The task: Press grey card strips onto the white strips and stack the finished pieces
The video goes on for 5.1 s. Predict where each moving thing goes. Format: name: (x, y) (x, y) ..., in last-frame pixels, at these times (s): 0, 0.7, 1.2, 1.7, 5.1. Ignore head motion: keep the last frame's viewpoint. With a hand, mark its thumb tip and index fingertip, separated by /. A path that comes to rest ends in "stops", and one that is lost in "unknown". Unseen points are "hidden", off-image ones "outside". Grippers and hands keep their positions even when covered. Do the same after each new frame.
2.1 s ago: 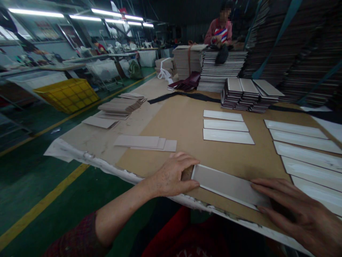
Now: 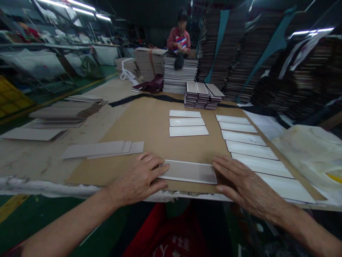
grey card strip: (189, 172) (205, 143) (215, 85) (214, 90) (214, 90)
white strip: (188, 179) (205, 144) (214, 86) (211, 90) hidden
grey card strip: (94, 150) (94, 150) (94, 150) (94, 150) (203, 165)
left hand: (166, 184)/(169, 170) (152, 182)/(157, 155) unknown
right hand: (218, 186)/(212, 164) (234, 155)/(223, 146) (218, 94)/(221, 92) (216, 102)/(213, 95) (225, 180)/(218, 164)

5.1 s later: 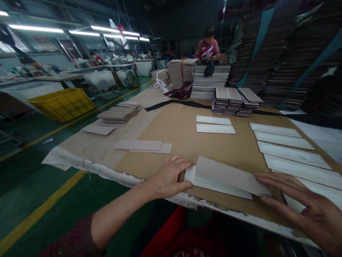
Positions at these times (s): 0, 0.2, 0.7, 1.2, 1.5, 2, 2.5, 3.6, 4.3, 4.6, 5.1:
grey card strip: (232, 176) (225, 181) (219, 173) (202, 163) (201, 166) (219, 198) (240, 146) (217, 180) (215, 180) (214, 179) (213, 178)
left hand: (192, 186)/(195, 167) (190, 185)/(193, 163) (223, 183)/(209, 159) (227, 192)/(215, 176) (226, 200)/(215, 176) (225, 202)/(209, 171) (210, 183)/(196, 150) (188, 183)/(192, 162) (187, 180)/(193, 163) (188, 178)/(194, 170) (188, 177)/(193, 170)
right hand: (263, 200)/(254, 179) (259, 201)/(249, 179) (234, 191)/(223, 180) (227, 203)/(216, 193) (230, 215)/(216, 203) (236, 219)/(219, 204) (270, 187)/(258, 171) (246, 195)/(235, 179) (243, 195)/(233, 179) (244, 193)/(231, 180) (246, 194)/(233, 181)

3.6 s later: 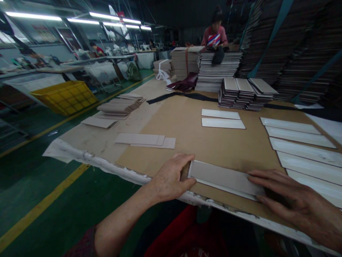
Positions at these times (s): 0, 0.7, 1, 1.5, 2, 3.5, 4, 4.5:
grey card strip: (226, 178) (223, 179) (223, 177) (221, 177) (221, 177) (272, 93) (256, 78) (263, 85)
white strip: (222, 188) (222, 188) (222, 188) (222, 188) (222, 188) (274, 92) (256, 79) (260, 85)
left hand: (193, 181)/(198, 158) (193, 177)/(198, 160) (193, 175)/(200, 166) stops
right hand: (257, 196)/(245, 178) (254, 195)/(243, 178) (256, 193)/(241, 179) (258, 195)/(243, 179) (253, 200)/(243, 183) (282, 100)/(275, 98) (245, 95)/(250, 89) (242, 120)/(243, 117)

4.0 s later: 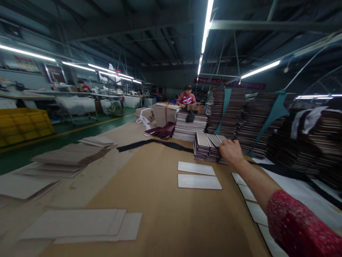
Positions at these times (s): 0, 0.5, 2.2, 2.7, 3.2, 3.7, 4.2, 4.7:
grey card strip: (222, 139) (228, 145) stops
white strip: (222, 141) (227, 146) hidden hidden hidden hidden hidden hidden
grey card strip: (75, 223) (75, 223) (104, 224) outside outside outside outside outside
right hand: (217, 152)/(220, 147) (220, 180)/(220, 175) unknown

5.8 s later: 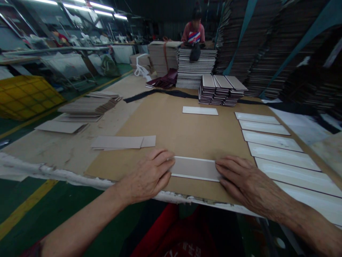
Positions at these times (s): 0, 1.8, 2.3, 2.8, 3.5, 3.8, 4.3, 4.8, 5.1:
grey card strip: (196, 168) (218, 74) (218, 80) (222, 83) stops
white strip: (195, 176) (218, 73) (218, 80) (221, 83) hidden hidden hidden hidden hidden
grey card strip: (117, 142) (117, 142) (117, 142) (117, 142) (129, 145) (130, 145) (127, 141) (177, 178) (221, 138)
white strip: (200, 111) (200, 111) (200, 111) (195, 111) (192, 181) (194, 181) (193, 185) (192, 190) (192, 190)
right hand: (223, 180)/(215, 168) (219, 78)/(220, 77) (205, 91)/(208, 85) (198, 115)/(197, 111) (205, 188)/(196, 172) (213, 195)/(201, 181) (209, 194)/(197, 179) (193, 180)/(186, 164) (246, 160)/(239, 148)

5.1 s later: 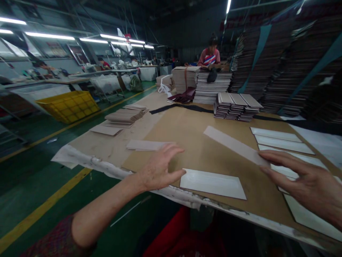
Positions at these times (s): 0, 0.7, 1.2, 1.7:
grey card strip: (236, 146) (216, 181) (214, 182) (211, 180)
left hand: (185, 172)/(188, 152) (188, 186)/(190, 166) (188, 183)/(190, 167) (187, 182)/(191, 171)
right hand: (261, 169)/(254, 157) (242, 195)/(233, 178) (238, 195)/(230, 179) (239, 191)/(230, 179)

